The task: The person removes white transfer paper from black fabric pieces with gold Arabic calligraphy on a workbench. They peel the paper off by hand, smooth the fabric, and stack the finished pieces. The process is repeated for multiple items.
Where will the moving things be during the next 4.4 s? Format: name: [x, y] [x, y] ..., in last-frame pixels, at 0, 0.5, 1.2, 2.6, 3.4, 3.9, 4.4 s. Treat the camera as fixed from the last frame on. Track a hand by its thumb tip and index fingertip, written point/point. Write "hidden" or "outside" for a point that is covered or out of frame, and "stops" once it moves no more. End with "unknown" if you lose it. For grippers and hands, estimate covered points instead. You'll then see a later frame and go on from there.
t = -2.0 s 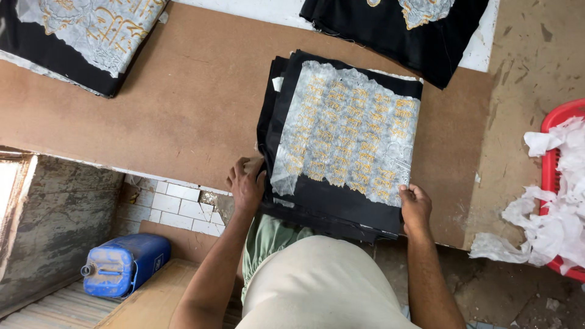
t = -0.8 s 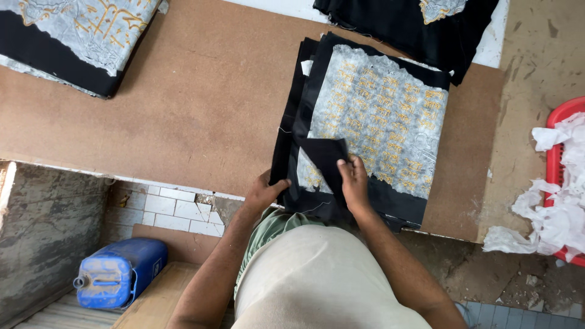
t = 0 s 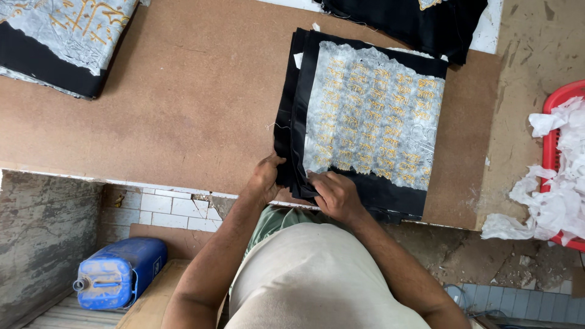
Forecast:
black fabric with gold calligraphy and white backing: [363, 126] [360, 125] [355, 123] [356, 123] [353, 128] stops
left hand: [282, 158]/[290, 155] [279, 160]/[286, 160] [277, 163]/[261, 145] [299, 181]/[290, 172] [293, 177]/[293, 171] [295, 178]/[301, 170] [289, 163]/[285, 153]
right hand: [313, 192]/[311, 176] [324, 175]/[324, 174] [359, 161]/[351, 153] [328, 187]/[330, 186] [310, 209]/[307, 198] [333, 187]/[334, 182] [334, 186]/[328, 173]

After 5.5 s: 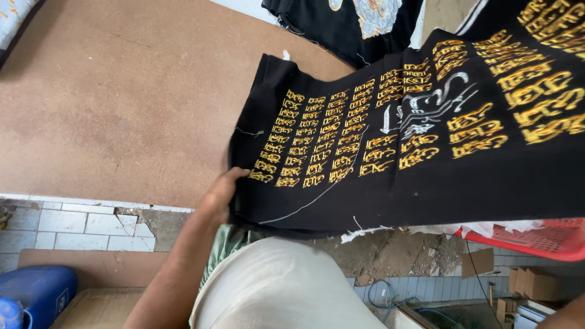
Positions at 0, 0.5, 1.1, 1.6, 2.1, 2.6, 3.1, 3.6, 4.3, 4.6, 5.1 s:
black fabric with gold calligraphy and white backing: [411, 137] [377, 128] [330, 116] [302, 140] [301, 140] [299, 141] [299, 139] [295, 143] [304, 133] [304, 131] [309, 123]

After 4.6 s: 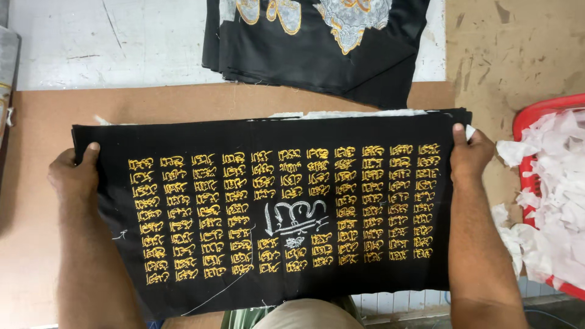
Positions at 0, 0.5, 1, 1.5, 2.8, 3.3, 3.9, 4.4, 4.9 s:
black fabric with gold calligraphy and white backing: [285, 210] [284, 208] [278, 205] [278, 205] [287, 181] [275, 196] [180, 218] [169, 222] [182, 211]
left hand: [100, 143]/[92, 152] [102, 142]/[68, 145] [215, 171]/[179, 139] [248, 233]/[222, 198] [175, 268]/[143, 257] [135, 272]/[122, 258] [128, 188]/[112, 167] [126, 201]/[103, 174] [119, 190]/[102, 170]
right hand: [449, 127]/[449, 132] [445, 122]/[460, 127] [397, 154]/[428, 133] [298, 234]/[318, 198] [436, 228]/[452, 232] [403, 224]/[410, 232] [124, 297]/[121, 271] outside/[115, 321] outside/[111, 311]

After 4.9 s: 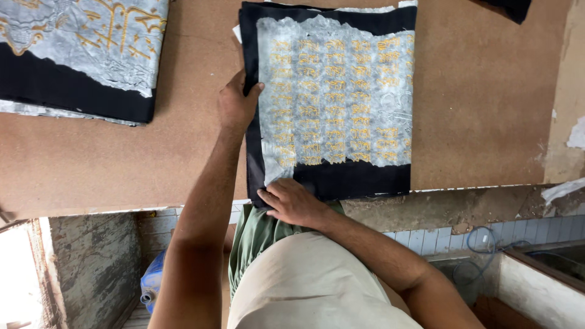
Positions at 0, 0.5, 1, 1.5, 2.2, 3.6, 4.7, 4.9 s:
black fabric with gold calligraphy and white backing: [329, 102] [328, 106] [351, 101] [430, 99] stops
crumpled wad of white paper: hidden hidden hidden hidden [371, 152] [349, 102] outside [388, 31]
left hand: [262, 84]/[244, 63] [296, 142]/[272, 109] [313, 147]/[286, 115] [378, 176]/[350, 144] [371, 195]/[341, 161] [380, 159]/[358, 141] [379, 127]/[361, 119] [397, 71]/[372, 43]
right hand: [271, 214]/[261, 193] [367, 139]/[395, 115] [421, 132]/[428, 133] [430, 160]/[452, 136] [367, 167]/[373, 150] [363, 109]/[381, 86] [428, 0]/outside [388, 45]/[397, 16]

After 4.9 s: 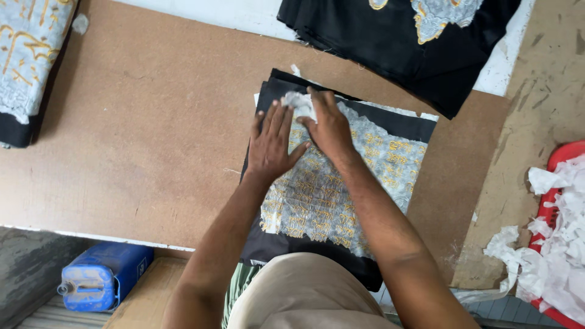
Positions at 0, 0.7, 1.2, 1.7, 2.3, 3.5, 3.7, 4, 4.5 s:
crumpled wad of white paper: [300, 104] [410, 117] [413, 125] [328, 137] [381, 149] [569, 219] outside hidden hidden
left hand: [306, 145]/[285, 111] [316, 140]/[284, 93] [316, 140]/[284, 92] [315, 140]/[284, 92] [315, 140]/[284, 93] [319, 139]/[288, 93] [311, 140]/[280, 98] [281, 227]/[251, 191] [277, 245]/[241, 206]
right hand: [300, 117]/[310, 91] [416, 122]/[431, 106] [421, 130]/[424, 127] [332, 132]/[339, 126] [388, 148]/[391, 138] unknown

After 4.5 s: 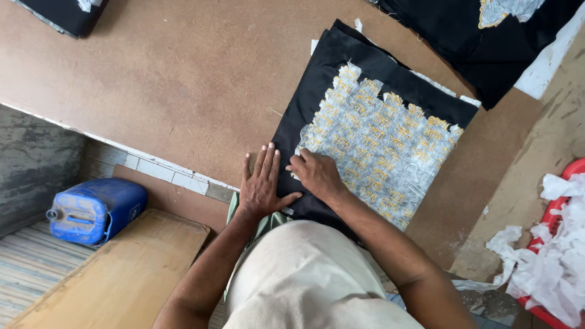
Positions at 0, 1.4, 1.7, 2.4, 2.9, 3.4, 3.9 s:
small white paper scrap: [295, 170] [298, 169] [327, 142] [516, 212] hidden hidden hidden
left hand: [301, 195]/[275, 151] [301, 195]/[275, 151] [301, 195]/[275, 151] [303, 195]/[285, 150] [287, 194]/[284, 151] [264, 195]/[259, 151] [264, 195]/[258, 152]
right hand: [286, 169]/[297, 157] [295, 183]/[301, 177] [326, 145]/[327, 142] [495, 211]/[521, 217] [387, 199]/[418, 190] [346, 207]/[351, 207] [340, 221]/[350, 213]

